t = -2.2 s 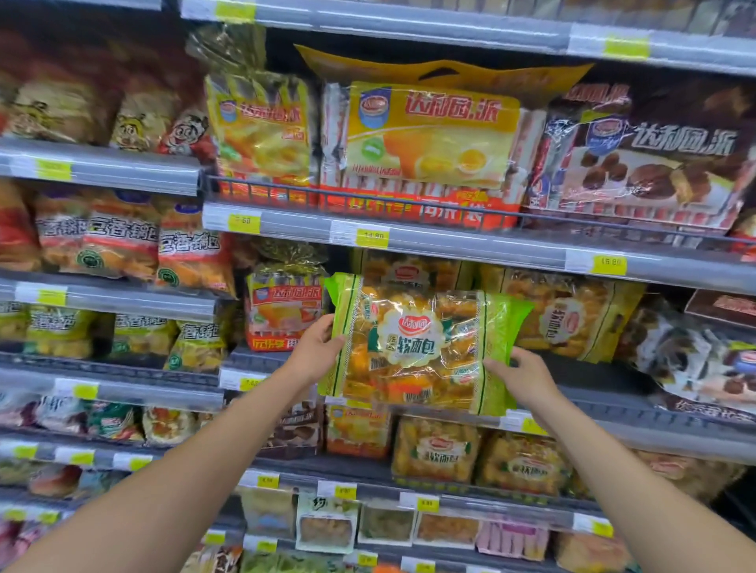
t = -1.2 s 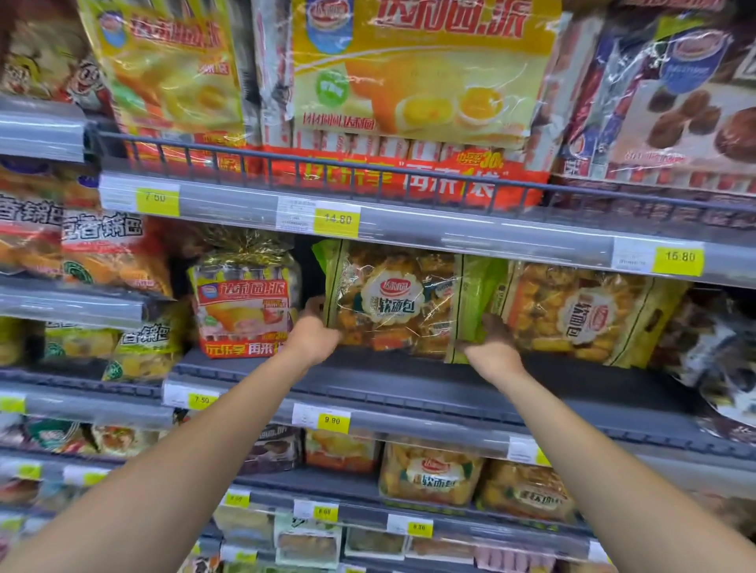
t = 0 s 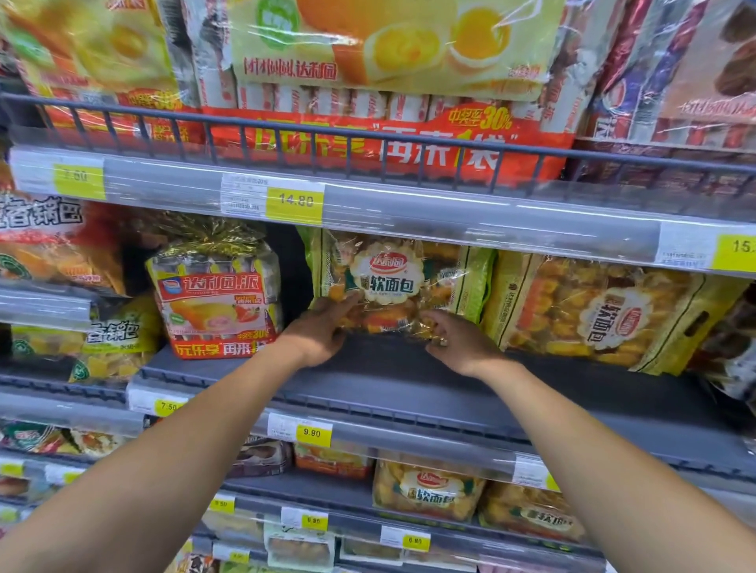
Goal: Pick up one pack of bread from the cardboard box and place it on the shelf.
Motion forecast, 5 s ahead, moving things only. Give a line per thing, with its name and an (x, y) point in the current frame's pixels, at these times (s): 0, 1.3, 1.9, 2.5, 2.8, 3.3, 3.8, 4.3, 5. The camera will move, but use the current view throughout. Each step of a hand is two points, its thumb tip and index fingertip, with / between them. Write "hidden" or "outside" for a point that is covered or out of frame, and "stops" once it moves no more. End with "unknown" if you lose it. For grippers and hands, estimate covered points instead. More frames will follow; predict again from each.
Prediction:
left hand: (344, 334)/(363, 291) outside/(447, 556) outside outside outside outside outside outside outside
right hand: (428, 345)/(420, 310) outside outside outside outside outside outside outside outside

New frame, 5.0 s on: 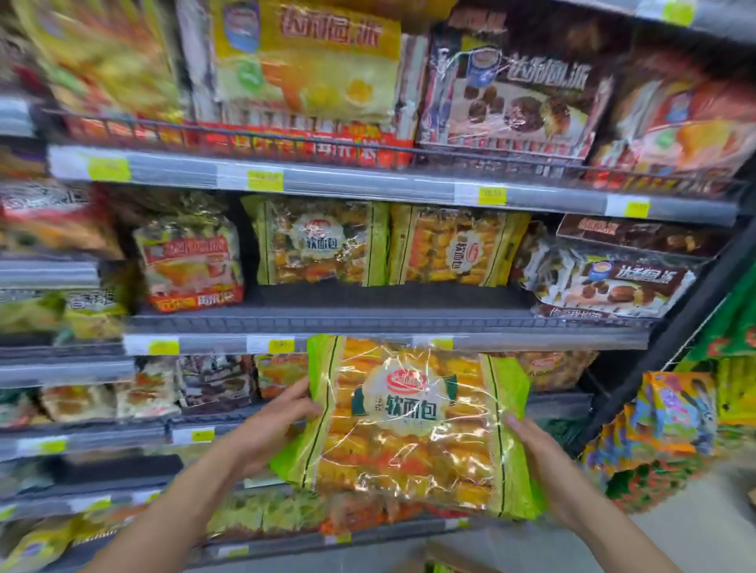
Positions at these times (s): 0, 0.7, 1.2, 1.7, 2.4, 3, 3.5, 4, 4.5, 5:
green-edged pack of soft bread: (408, 423) (333, 352) (328, 285) (330, 264) (332, 266) (332, 257) (331, 256) stops
left hand: (327, 412)/(344, 387) (246, 349)/(238, 329) (261, 273)/(239, 257) (274, 267)/(259, 256) (275, 282)/(244, 235) (281, 292)/(290, 240) (275, 282)/(296, 233) (279, 279)/(298, 234) (281, 301)/(281, 257) (353, 382)/(360, 333)
right hand: (501, 410)/(493, 405) (388, 343)/(423, 318) (370, 270)/(401, 258) (376, 258)/(402, 250) (378, 279)/(407, 264) (375, 298)/(358, 258) (374, 295)/(354, 255) (372, 293)/(353, 253) (374, 302)/(368, 271) (446, 400)/(439, 360)

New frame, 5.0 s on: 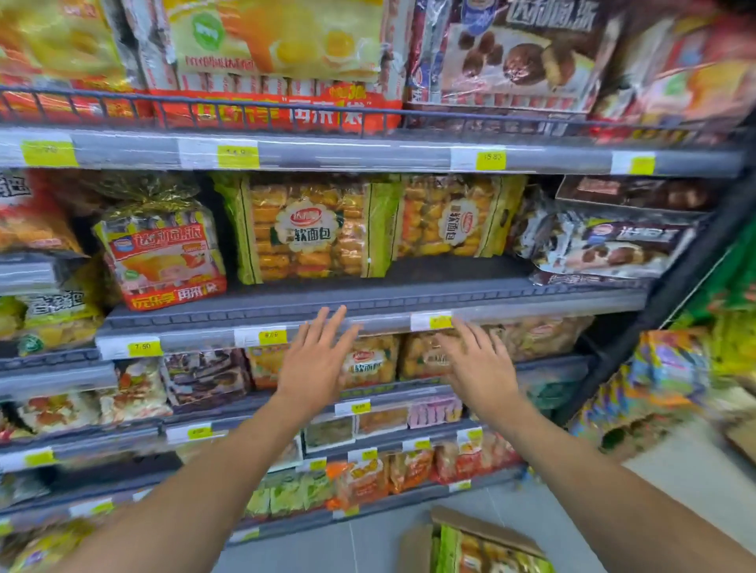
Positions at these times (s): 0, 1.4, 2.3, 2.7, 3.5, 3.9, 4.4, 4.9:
green-edged pack of soft bread: hidden outside outside (516, 524) (499, 398) (467, 367) (352, 372) (297, 350)
left hand: (353, 370)/(357, 318) outside outside (460, 522)/(461, 497) (413, 368)/(407, 376) (392, 379)/(394, 370) (262, 365)/(277, 364) (196, 339)/(184, 313)
right hand: (451, 380)/(441, 340) outside outside (578, 549)/(556, 518) (653, 439)/(594, 386) (602, 439)/(602, 349) (446, 334)/(439, 338) (370, 332)/(406, 310)

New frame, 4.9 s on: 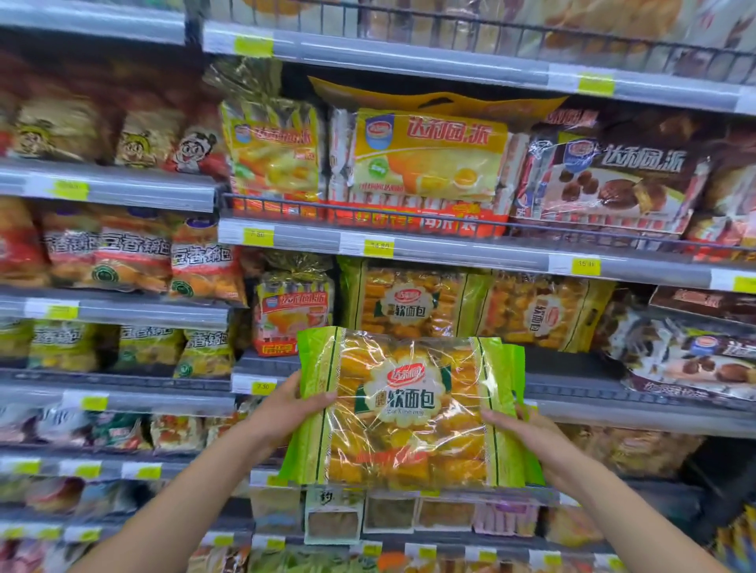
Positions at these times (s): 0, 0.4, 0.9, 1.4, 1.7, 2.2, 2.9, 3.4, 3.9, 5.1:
green-edged pack of soft bread: (410, 409) (405, 369) (411, 327) (412, 333) (412, 328) (410, 328) (404, 328) stops
left hand: (338, 384)/(316, 362) (346, 343)/(326, 325) (359, 303)/(329, 294) (362, 317)/(337, 301) (364, 345)/(365, 321) (371, 355)/(382, 308) (363, 350)/(374, 307) (361, 350)/(362, 314) (399, 417)/(406, 373) outside
right hand: (478, 404)/(500, 391) (471, 369)/(485, 354) (468, 325)/(490, 313) (461, 334)/(483, 334) (455, 357)/(454, 342) (450, 369)/(443, 333) (442, 360)/(435, 329) (441, 356)/(437, 331) (490, 418)/(488, 383) outside

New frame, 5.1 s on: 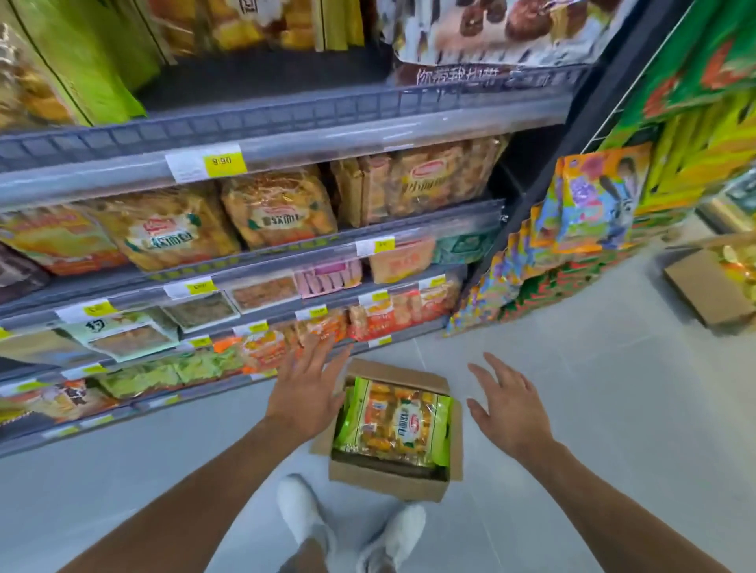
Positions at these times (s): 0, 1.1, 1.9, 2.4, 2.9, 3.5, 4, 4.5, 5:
green-edged pack of soft bread: (396, 423) (399, 414) (397, 418) (402, 397) (432, 314) (451, 157) (371, 110) (286, 19) outside
left hand: (347, 386)/(346, 344) (363, 410)/(350, 398) (372, 406)/(366, 406) (372, 382)/(366, 382) (377, 289)/(360, 280) (311, 134)/(323, 152) (162, 110)/(219, 136) outside/(127, 24) (157, 70)/(189, 62)
right hand: (470, 398)/(472, 369) (430, 433)/(441, 430) (431, 421)/(433, 427) (447, 402)/(450, 417) (507, 320)/(517, 338) (618, 117)/(605, 100) (571, 129)/outside (480, 87)/(478, 2) (483, 12)/(496, 28)

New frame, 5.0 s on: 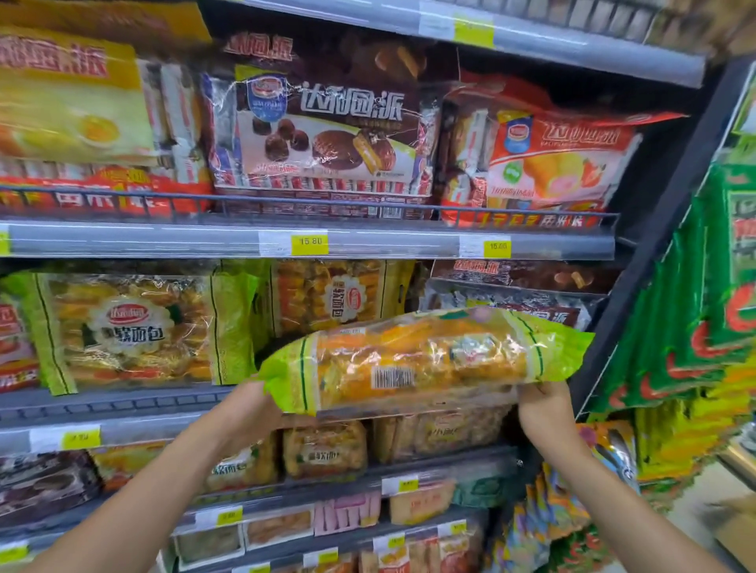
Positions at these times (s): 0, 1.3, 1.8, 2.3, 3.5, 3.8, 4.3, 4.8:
green-edged pack of soft bread: (423, 358) (369, 355) (350, 314) stops
left hand: (299, 380)/(315, 373) (308, 357)/(288, 342) (295, 323)/(277, 324) (304, 356)/(271, 322) (297, 348)/(306, 300) (298, 355)/(307, 304) (333, 367)/(325, 332) (372, 513)/(375, 462)
right hand: (490, 379)/(498, 394) (437, 361)/(464, 343) (399, 320)/(424, 306) (391, 356)/(413, 325) (375, 353)/(384, 319) (377, 351)/(384, 323) (395, 363)/(402, 338) (465, 508)/(465, 477)

